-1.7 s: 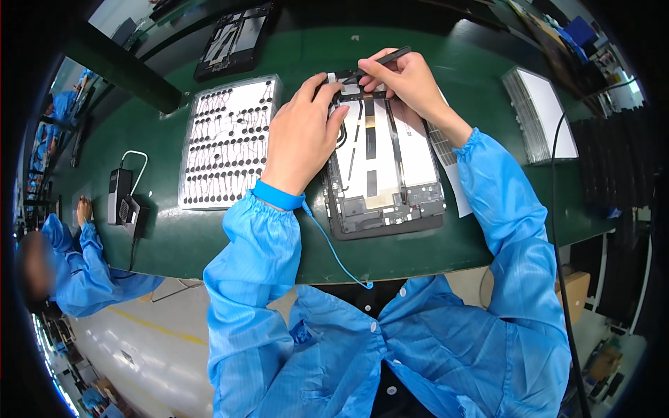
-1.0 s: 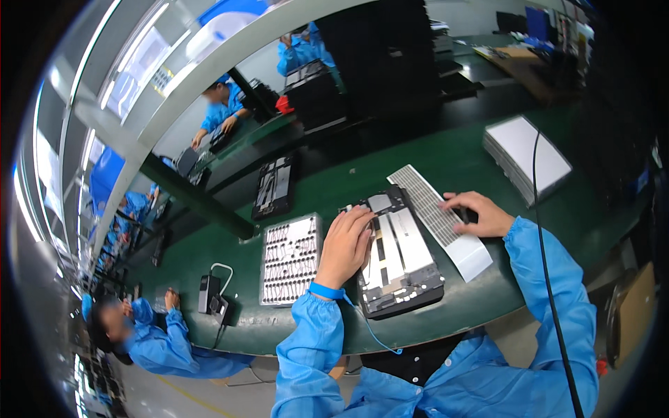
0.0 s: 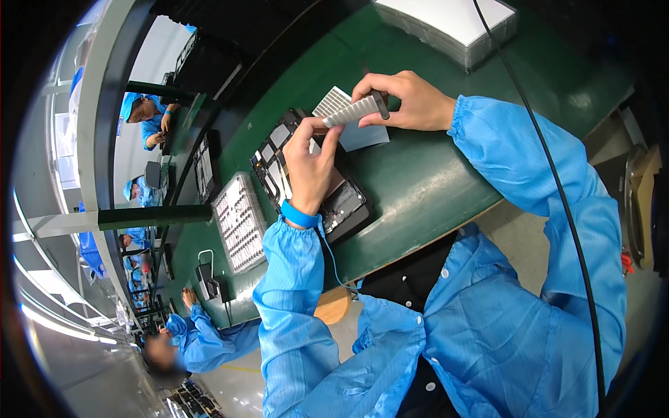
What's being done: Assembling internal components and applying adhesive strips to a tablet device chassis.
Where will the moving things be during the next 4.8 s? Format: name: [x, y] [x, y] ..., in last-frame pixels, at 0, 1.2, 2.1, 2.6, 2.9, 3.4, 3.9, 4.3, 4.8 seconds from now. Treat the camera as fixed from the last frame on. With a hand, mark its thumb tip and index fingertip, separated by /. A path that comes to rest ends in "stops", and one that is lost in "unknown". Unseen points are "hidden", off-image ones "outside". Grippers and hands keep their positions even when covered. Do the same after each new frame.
black tweezers: [377, 98] [376, 81] [399, 68] [393, 91] [396, 79] [304, 85] [303, 90] [300, 89] [297, 67]
white sheet of grey adhesive strips: [351, 112] [339, 111] [347, 125] stops
small grey adhesive strip: hidden hidden hidden [377, 127] [372, 109] [292, 118] [290, 130] hidden hidden
left hand: [338, 126]/[329, 121] [336, 122]/[319, 117] [369, 160]/[380, 139] [377, 168]/[387, 145] [382, 168]/[385, 145] [287, 147]/[272, 135] [293, 150]/[286, 134] [291, 149]/[290, 130] [290, 161]/[280, 138]
right hand: [362, 126]/[357, 100] [364, 114]/[354, 85] [382, 76]/[381, 84] [383, 94]/[390, 101] [386, 79]/[387, 85] [296, 82]/[301, 91] [294, 93]/[301, 99] [289, 93]/[297, 98] [282, 76]/[276, 75]

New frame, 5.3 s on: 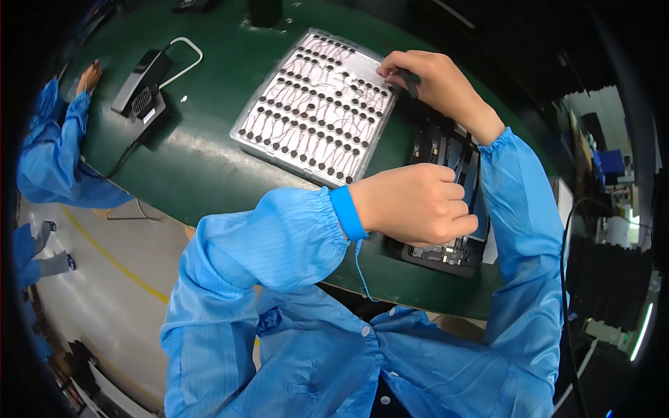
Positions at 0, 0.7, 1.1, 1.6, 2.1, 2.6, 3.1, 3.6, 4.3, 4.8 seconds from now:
black tweezers: [409, 80] [441, 59] [427, 67] [406, 62] [428, 59] [528, 150] [514, 159] [498, 140] [487, 136] [498, 154]
small black coin motor with wires: hidden [386, 57] [379, 69] [370, 64] [387, 57] [515, 135] [495, 148] [479, 140] [471, 137] hidden
left hand: [450, 223]/[458, 216] [372, 46]/[371, 40] [379, 77]/[371, 67] [365, 77]/[363, 70] [373, 73]/[381, 57] [520, 140]/[523, 130] [497, 148]/[497, 141] [483, 140]/[478, 131] [474, 140]/[470, 132] [474, 132]/[479, 115]
right hand: [400, 75]/[388, 68] [400, 51]/[417, 48] [388, 60]/[402, 52] [376, 64]/[385, 56] [400, 57]/[411, 54] [519, 142]/[515, 126] [502, 153]/[503, 140] [482, 135]/[496, 129] [471, 132]/[481, 120] [483, 146]/[497, 142]

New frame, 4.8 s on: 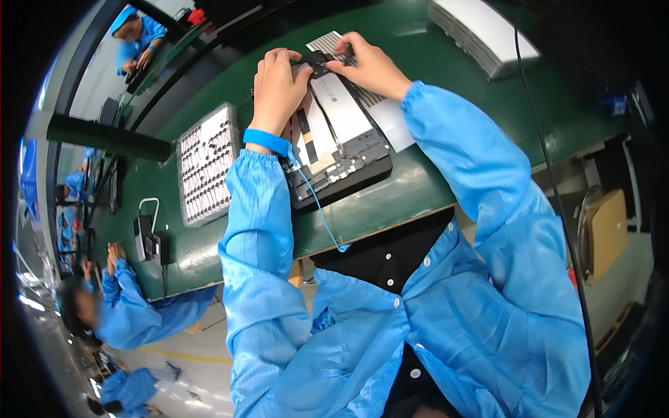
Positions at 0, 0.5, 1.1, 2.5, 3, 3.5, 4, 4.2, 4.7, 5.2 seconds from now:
black tweezers: [348, 52] hidden hidden [409, 61] [335, 67] [328, 102] [326, 107] [323, 107] [349, 62] [430, 84]
black tablet chassis with silver plates: [326, 127] [294, 97] [267, 48] [181, 102] stops
black tablet chassis with silver plates: hidden [313, 132] [313, 132] [313, 132] [334, 148] [349, 170] [352, 177] [354, 177] [356, 171] [356, 171]
small grey adhesive strip: hidden hidden hidden [390, 81] [315, 100] [314, 139] [310, 146] [304, 145] hidden hidden
left hand: [306, 68]/[296, 55] [258, 96]/[240, 91] [291, 99]/[269, 87] [365, 133]/[379, 112] [274, 114]/[277, 104] [283, 150]/[284, 136] [284, 155]/[288, 146] [289, 157]/[292, 146] [299, 152]/[302, 140] [405, 155]/[423, 132]
right hand: [326, 65]/[338, 47] [334, 47]/[340, 25] [281, 16]/[287, 8] [403, 58]/[399, 64] [326, 66]/[325, 72] [317, 100]/[322, 107] [317, 110]/[319, 112] [312, 115]/[315, 115] [357, 45]/[358, 53] [424, 84]/[421, 86]

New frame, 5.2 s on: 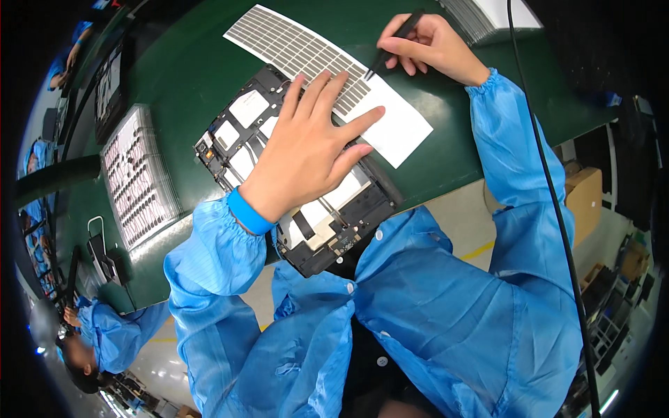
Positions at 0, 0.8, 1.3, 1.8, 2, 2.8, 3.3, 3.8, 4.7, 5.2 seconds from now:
black tweezers: [394, 43] [316, 18] [286, 46] [289, 46] [288, 47] [293, 28] [210, 39] [131, 118] [119, 96] [125, 88]
small black coin motor with wires: hidden hidden hidden hidden hidden hidden hidden [133, 137] [129, 119] [119, 120]
small grey adhesive strip: [365, 85] [280, 64] [255, 99] [263, 96] [260, 99] hidden hidden hidden hidden hidden
left hand: [357, 141]/[382, 109] [345, 160]/[354, 128] [300, 162]/[305, 149] [259, 122]/[262, 117] [256, 119]/[265, 108] [270, 130]/[267, 106] [329, 194]/[340, 153] [336, 194]/[350, 149] [128, 158]/[132, 144] [115, 129]/[128, 112]
right hand: [387, 44]/[382, 45] [308, 10]/[306, 20] [272, 43]/[278, 52] [276, 43]/[282, 52] [276, 46]/[280, 53] [279, 31]/[280, 33] [193, 62]/[181, 59] [136, 134]/[124, 131] [126, 111]/[116, 106] [115, 119]/[102, 103]

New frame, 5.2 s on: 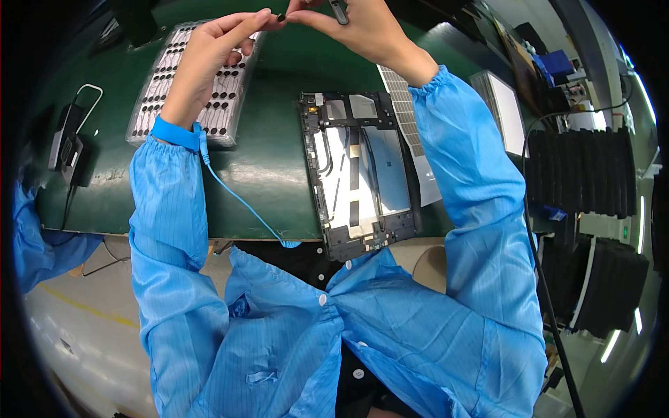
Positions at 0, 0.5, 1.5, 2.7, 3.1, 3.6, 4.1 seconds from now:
black tweezers: [338, 10] [342, 17] [455, 93] [429, 109] [431, 102] [421, 107] [407, 104]
small black coin motor with wires: [281, 18] [293, 31] [416, 86] [405, 101] [402, 102] [389, 114] [383, 118]
left hand: [266, 18]/[272, 20] [287, 34]/[281, 27] [229, 34]/[236, 21] [397, 106]/[407, 93] [397, 103]/[404, 91] [379, 120]/[377, 115] [378, 129]/[376, 122]
right hand: [294, 14]/outside [302, 25]/[321, 2] [420, 88]/[441, 82] [409, 107]/[419, 97] [411, 104]/[415, 95] [398, 114]/[413, 98] [381, 119]/[395, 99]

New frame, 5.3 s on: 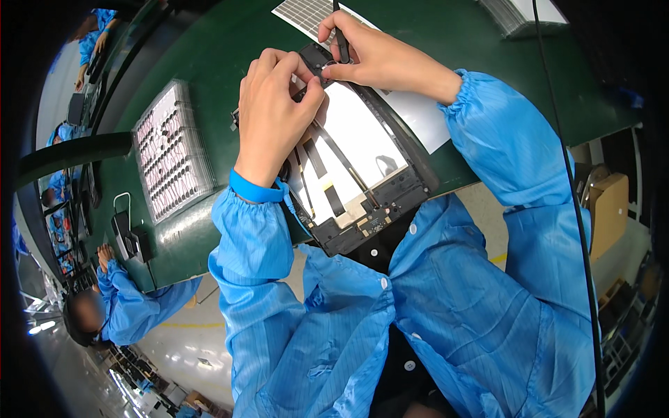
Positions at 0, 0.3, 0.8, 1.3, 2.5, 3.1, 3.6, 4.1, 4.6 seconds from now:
black tweezers: [341, 37] [339, 35] [352, 31] [451, 111] [447, 121] hidden hidden [228, 1] [383, 25]
black tablet chassis with silver plates: [340, 152] [340, 152] [343, 146] [355, 146] [353, 141] [271, 52] [169, 34] [157, 58] [157, 58]
left hand: [315, 82]/[305, 81] [313, 76]/[304, 75] [346, 96]/[348, 62] [350, 216]/[373, 186] [357, 231]/[383, 187] [362, 309]/[371, 307] [376, 296]/[399, 288] [369, 289]/[386, 282] [377, 268]/[410, 269]
right hand: [325, 73]/[320, 39] [332, 70]/[329, 35] [347, 71]/[334, 36] [415, 170]/[437, 117] [422, 148]/[445, 124] [345, 14]/[370, 1] [185, 10]/outside [215, 18]/[215, 9] [373, 43]/[358, 16]

